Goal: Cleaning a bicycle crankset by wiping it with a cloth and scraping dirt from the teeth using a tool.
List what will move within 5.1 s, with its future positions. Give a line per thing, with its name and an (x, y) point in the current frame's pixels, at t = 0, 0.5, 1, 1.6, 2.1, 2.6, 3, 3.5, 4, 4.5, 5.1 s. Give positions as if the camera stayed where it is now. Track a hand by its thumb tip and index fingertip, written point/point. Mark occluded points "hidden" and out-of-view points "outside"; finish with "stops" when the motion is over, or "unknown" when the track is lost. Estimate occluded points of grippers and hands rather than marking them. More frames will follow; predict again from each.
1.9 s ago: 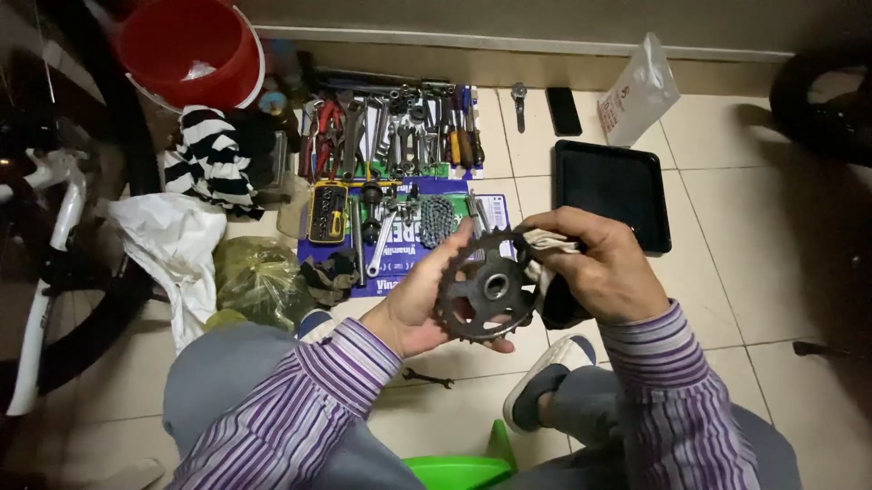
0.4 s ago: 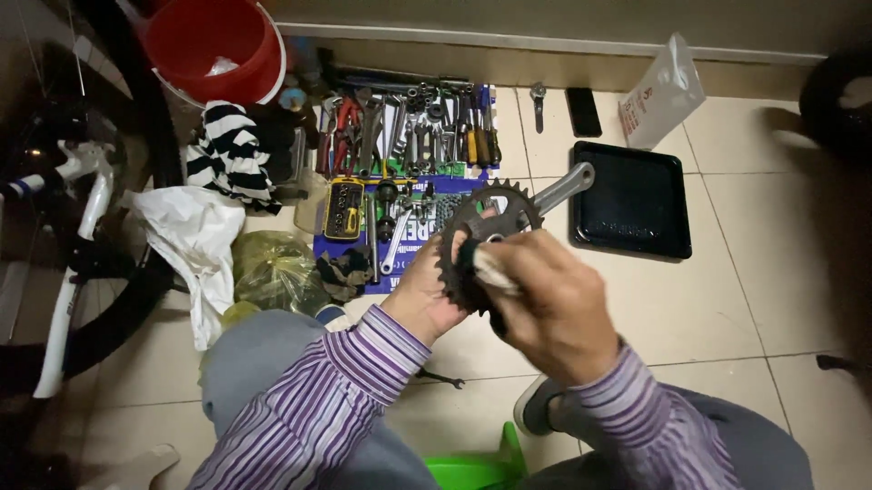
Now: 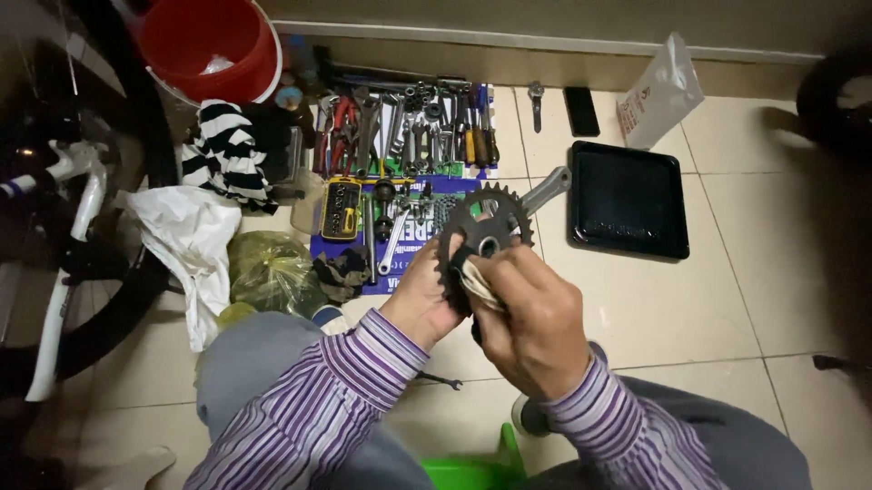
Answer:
bicycle crankset with dark chainring and silver arm: (488, 242) (486, 243) (482, 238) (479, 233) (472, 235) (474, 236) (478, 235) (473, 235) (470, 233) (470, 227) (472, 239)
dirty black and beige striped cloth: (477, 280) (477, 284) (478, 273) (486, 285) (489, 299) (472, 291) (477, 295) (484, 296) (485, 293) (533, 302) (520, 276)
left hand: (475, 227)/(496, 221) (466, 230)/(485, 225) (469, 228)/(488, 227) (463, 222)/(480, 226) (458, 215)/(473, 217) (451, 222)/(466, 225) (462, 226)/(478, 234) (471, 229)/(482, 237) (469, 221)/(481, 220) (446, 207)/(465, 202) (455, 192)/(476, 186)
right hand: (476, 281)/(464, 273) (478, 283)/(470, 276) (473, 273)/(470, 257) (484, 257)/(478, 238) (480, 274)/(475, 262) (466, 276)/(459, 270) (468, 243)/(465, 229) (476, 235)/(470, 223) (474, 238)/(471, 229) (555, 255)/(550, 238) (516, 226)/(531, 192)

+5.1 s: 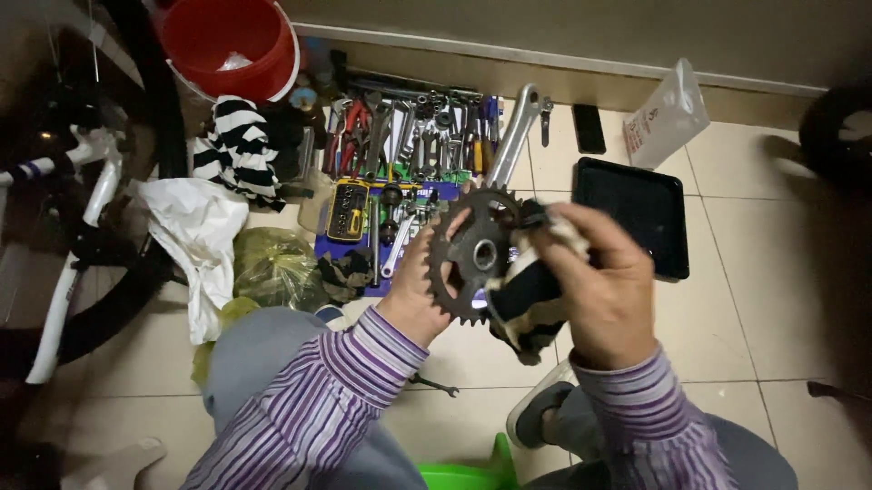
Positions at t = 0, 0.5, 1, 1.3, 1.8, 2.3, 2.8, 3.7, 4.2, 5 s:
dirty black and beige striped cloth: (531, 286) (502, 304) (478, 288) (470, 300) (507, 285) (510, 293) (471, 286) (471, 284) (484, 283) (505, 292)
left hand: (469, 201)/(489, 196) (467, 185)/(488, 209) (489, 214)/(507, 215) (469, 203)/(507, 221) (480, 221)/(501, 230) (493, 242)/(506, 241) (478, 237)/(487, 238) (462, 218)/(472, 220) (486, 220)/(497, 209) (494, 229)/(509, 214)
right hand: (530, 237)/(546, 205) (490, 277)/(486, 243) (478, 247)/(487, 248) (471, 272)/(465, 256) (522, 232)/(517, 226) (524, 247)/(510, 233) (488, 274)/(460, 264) (487, 283)/(464, 271) (483, 278)/(476, 262) (515, 241)/(499, 218)

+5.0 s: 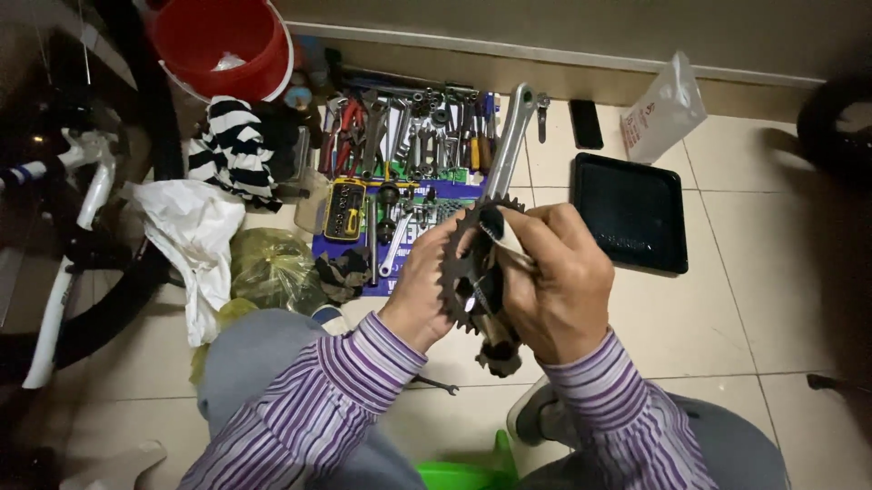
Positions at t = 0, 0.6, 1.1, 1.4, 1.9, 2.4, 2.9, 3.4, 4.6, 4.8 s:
bicycle crankset with dark chainring and silver arm: (482, 250) (478, 232) (481, 233) (474, 239) (469, 239) (478, 244) (475, 247) (483, 242) (479, 248) (478, 241)
dirty black and beige striped cloth: (499, 289) (469, 313) (499, 292) (498, 279) (479, 283) (511, 291) (479, 277) (460, 285) (489, 298) (460, 301)
left hand: (488, 225)/(502, 210) (471, 221)/(478, 183) (496, 249)/(496, 212) (472, 197)/(500, 186) (469, 197)/(483, 189) (478, 201)/(488, 190) (475, 207)/(488, 192) (484, 247)/(493, 223) (470, 210)/(486, 194) (463, 206)/(475, 196)
right hand: (509, 237)/(492, 214) (489, 263)/(464, 246) (530, 248)/(535, 204) (522, 242)/(526, 200) (479, 246)/(496, 213) (524, 218)/(550, 203) (503, 261)/(486, 235) (483, 298)/(468, 270) (507, 238)/(504, 220) (471, 302)/(458, 275)

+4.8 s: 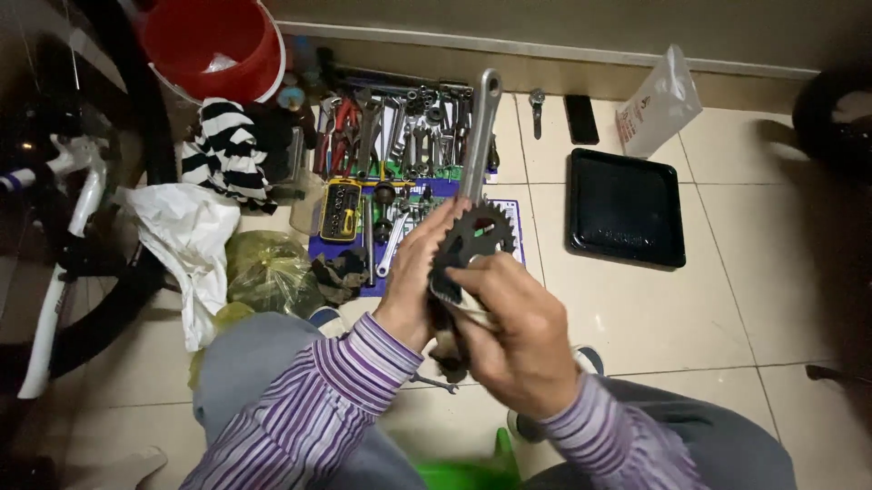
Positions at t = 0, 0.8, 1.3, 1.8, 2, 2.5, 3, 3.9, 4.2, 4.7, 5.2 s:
bicycle crankset with dark chainring and silver arm: (471, 242) (481, 254) (470, 241) (468, 250) (467, 253) (478, 250) (468, 254) (450, 235) (445, 242) (434, 226) (451, 238)
dirty black and beige striped cloth: (454, 305) (511, 301) (485, 296) (493, 283) (489, 269) (498, 290) (479, 285) (492, 319) (497, 278) (481, 317) (523, 269)
left hand: (456, 208)/(467, 198) (466, 216)/(482, 204) (453, 208)/(461, 195) (445, 211)/(454, 197) (455, 209)/(466, 193) (465, 203)/(477, 184) (467, 211)/(479, 193) (423, 185)/(443, 179) (411, 195)/(434, 183) (403, 180)/(421, 166) (437, 196)/(479, 189)
right hand: (465, 305)/(451, 279) (521, 257)/(515, 245) (492, 281)/(485, 246) (513, 241)/(503, 219) (509, 253)/(490, 224) (525, 253)/(511, 228) (503, 260)/(482, 233) (515, 292)/(498, 252) (504, 268)/(493, 226) (488, 314)/(480, 270) (508, 275)/(521, 228)

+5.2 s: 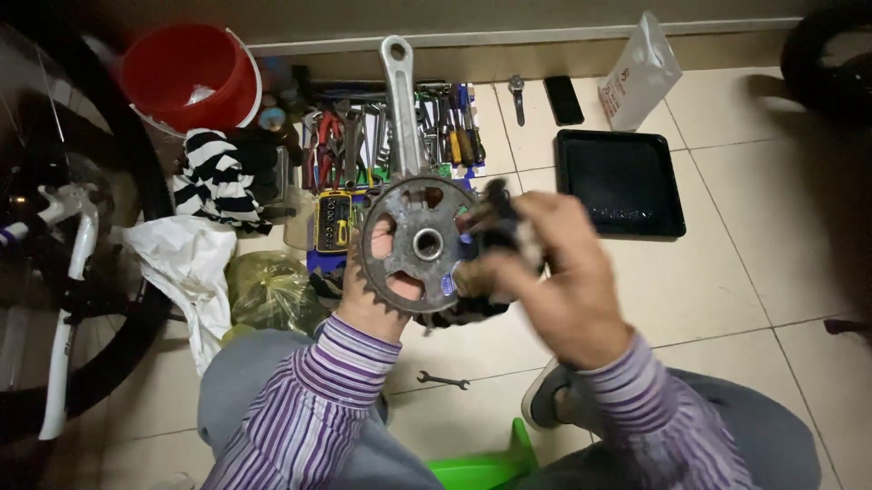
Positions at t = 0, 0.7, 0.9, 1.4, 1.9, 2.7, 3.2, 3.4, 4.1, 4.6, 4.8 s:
bicycle crankset with dark chainring and silver arm: (422, 235) (435, 248) (431, 243) (440, 247) (442, 249) (440, 251) (443, 247) (449, 260) stops
dirty black and beige striped cloth: (490, 259) (484, 269) (453, 309) (447, 303) (501, 247) (435, 301) (420, 290) (478, 280) (489, 272) (453, 252) (479, 273)
left hand: (403, 196)/(444, 183) (431, 210)/(457, 205) (406, 204)/(444, 201) (431, 225)/(448, 227) (417, 205)/(433, 180) (431, 213)/(439, 190) (428, 227)/(455, 202) (434, 220)/(443, 191) (423, 217)/(438, 185) stops
right hand: (477, 266)/(484, 218) (493, 262)/(487, 248) (472, 321)/(453, 297) (459, 282)/(461, 265) (492, 255)/(497, 214) (471, 327)/(441, 288) (457, 303)/(423, 284) (499, 265)/(488, 234) (505, 224)/(500, 203) (484, 264)/(458, 236) (501, 252)/(481, 229)

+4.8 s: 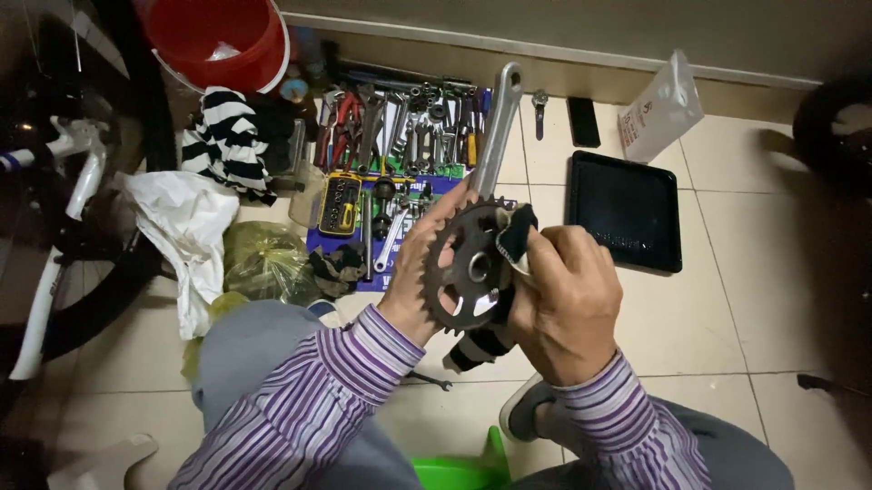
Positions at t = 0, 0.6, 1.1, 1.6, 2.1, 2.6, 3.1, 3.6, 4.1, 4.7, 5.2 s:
bicycle crankset with dark chainring and silver arm: (474, 256) (462, 253) (471, 256) (462, 242) (451, 233) (451, 234) (467, 238) (551, 244) (551, 238) (566, 263) (544, 283)
dirty black and beige striped cloth: (507, 275) (479, 257) (489, 273) (499, 290) (490, 315) (493, 309) (497, 291) (610, 280) (659, 263) (631, 263) (581, 268)
left hand: (453, 213)/(466, 181) (447, 208)/(461, 176) (465, 212)/(479, 183) (441, 199)/(451, 170) (443, 196)/(433, 160) (425, 174)/(458, 194) (456, 199)/(466, 185) (526, 290)/(505, 263) (527, 277)/(514, 302) (546, 303)/(514, 316) (531, 320)/(504, 322)
right hand: (531, 258)/(516, 232) (504, 249)/(477, 229) (527, 257)/(489, 235) (517, 293)/(505, 271) (502, 286)/(505, 244) (498, 308)/(483, 291) (483, 300)/(499, 280) (595, 238)/(607, 231) (728, 204)/(715, 188) (613, 230)/(627, 208) (573, 265)/(568, 230)

